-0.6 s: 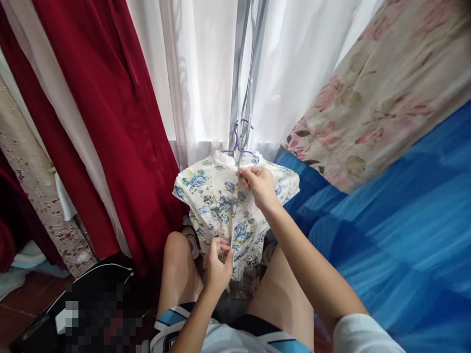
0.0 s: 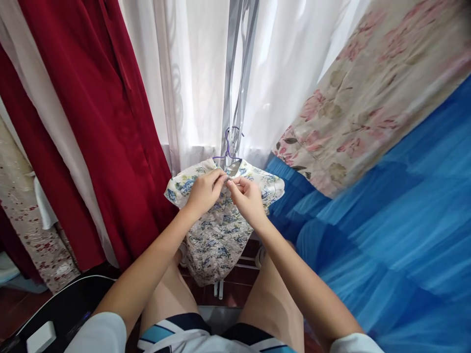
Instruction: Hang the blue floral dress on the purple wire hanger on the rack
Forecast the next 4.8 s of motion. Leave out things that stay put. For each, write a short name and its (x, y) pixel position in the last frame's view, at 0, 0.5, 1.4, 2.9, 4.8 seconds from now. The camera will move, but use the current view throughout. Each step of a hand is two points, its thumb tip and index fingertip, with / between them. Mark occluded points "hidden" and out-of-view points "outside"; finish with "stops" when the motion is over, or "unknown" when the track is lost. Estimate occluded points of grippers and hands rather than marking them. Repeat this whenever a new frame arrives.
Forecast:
blue floral dress: (221, 218) (225, 205) (244, 243) (233, 219) (226, 216)
purple wire hanger: (227, 159) (227, 159) (227, 159) (227, 159) (251, 154)
left hand: (228, 177)/(230, 180) (174, 175)/(176, 178) (238, 228)/(236, 234) (209, 162)/(204, 165) (197, 200)/(202, 197)
right hand: (228, 180)/(229, 187) (225, 211)/(226, 216) (266, 211)/(270, 215) (286, 197)/(269, 192) (269, 188)/(276, 162)

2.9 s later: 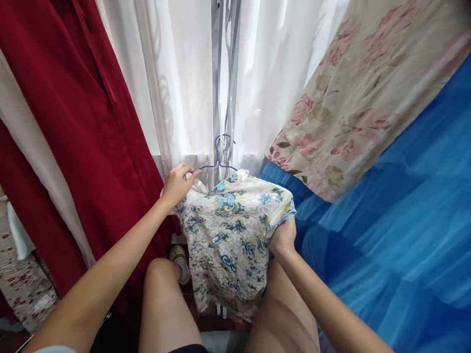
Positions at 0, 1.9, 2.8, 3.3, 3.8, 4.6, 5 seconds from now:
purple wire hanger: (219, 168) (243, 162) (231, 178) stops
left hand: (200, 172)/(195, 175) (190, 215)/(195, 211) (208, 267)/(208, 257) (217, 281)/(216, 265) (201, 271)/(191, 258) (239, 269)/(239, 275) (241, 276)/(242, 280)
right hand: (284, 206)/(265, 200) (265, 197)/(270, 169) (260, 209)/(257, 177) (243, 256)/(246, 265) (245, 264)/(249, 280) (244, 261)/(245, 275) (245, 183)/(243, 190)

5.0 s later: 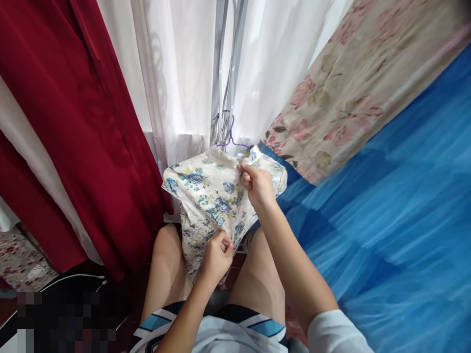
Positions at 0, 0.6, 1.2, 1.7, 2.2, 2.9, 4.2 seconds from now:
blue floral dress: (219, 204) (228, 204) (234, 201) (248, 205) (260, 210) (236, 234) (218, 209)
left hand: (232, 247)/(232, 250) (232, 160)/(233, 163) (174, 172)/(177, 179) (230, 190)/(234, 194) (269, 225)/(272, 235) unknown
right hand: (244, 162)/(241, 169) (235, 169)/(237, 179) (241, 196)/(244, 205) (250, 222)/(251, 213) (248, 254)/(246, 243) (270, 216)/(265, 219) (247, 187)/(249, 193)

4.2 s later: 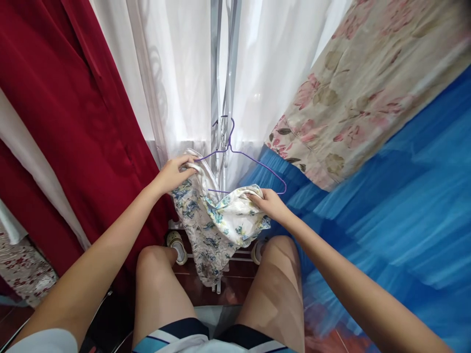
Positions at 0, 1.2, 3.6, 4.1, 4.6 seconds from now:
blue floral dress: (219, 221) (228, 223) (208, 238) (210, 233) (210, 231)
left hand: (194, 170)/(193, 169) (173, 182)/(177, 183) unknown
right hand: (250, 196)/(252, 201) (282, 180)/(265, 178) (230, 255)/(230, 264) (221, 249)/(228, 264) (227, 252)/(229, 259)

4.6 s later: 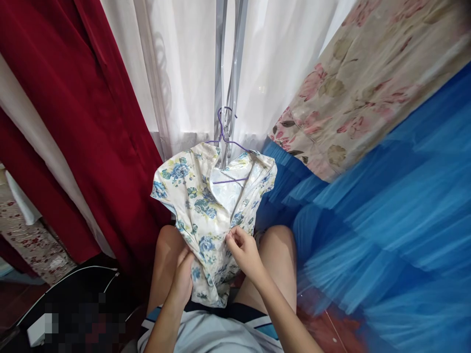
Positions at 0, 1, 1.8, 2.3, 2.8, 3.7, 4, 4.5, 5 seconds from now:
blue floral dress: (212, 218) (216, 204) (217, 199) (219, 194) (230, 234) (235, 205) (220, 208) (215, 195) (222, 206)
right hand: (227, 237)/(229, 243) (227, 163)/(226, 167) (224, 171)/(229, 178) (225, 191)/(230, 196) (223, 217)/(221, 218) (248, 150)/(249, 149) (237, 159)/(237, 160) (241, 158)/(240, 159) unknown

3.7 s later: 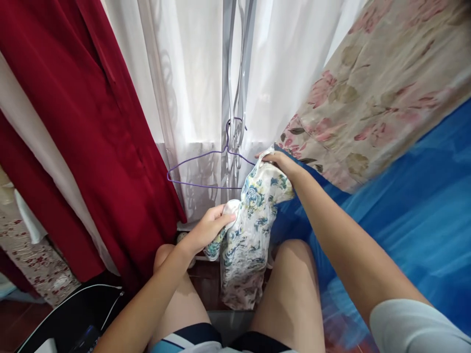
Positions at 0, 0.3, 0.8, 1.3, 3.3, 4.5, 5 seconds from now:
blue floral dress: (249, 221) (232, 223) (226, 209) (234, 221) (230, 214) (231, 220) (255, 213)
purple wire hanger: (223, 165) (223, 165) (223, 165) (223, 165) (266, 146) (258, 159) (258, 159)
left hand: (238, 216)/(243, 215) (193, 216)/(191, 217) (180, 158)/(185, 150) (199, 164)/(194, 162) unknown
right hand: (258, 160)/(259, 159) (247, 170)/(247, 171) (253, 169)/(252, 171) unknown

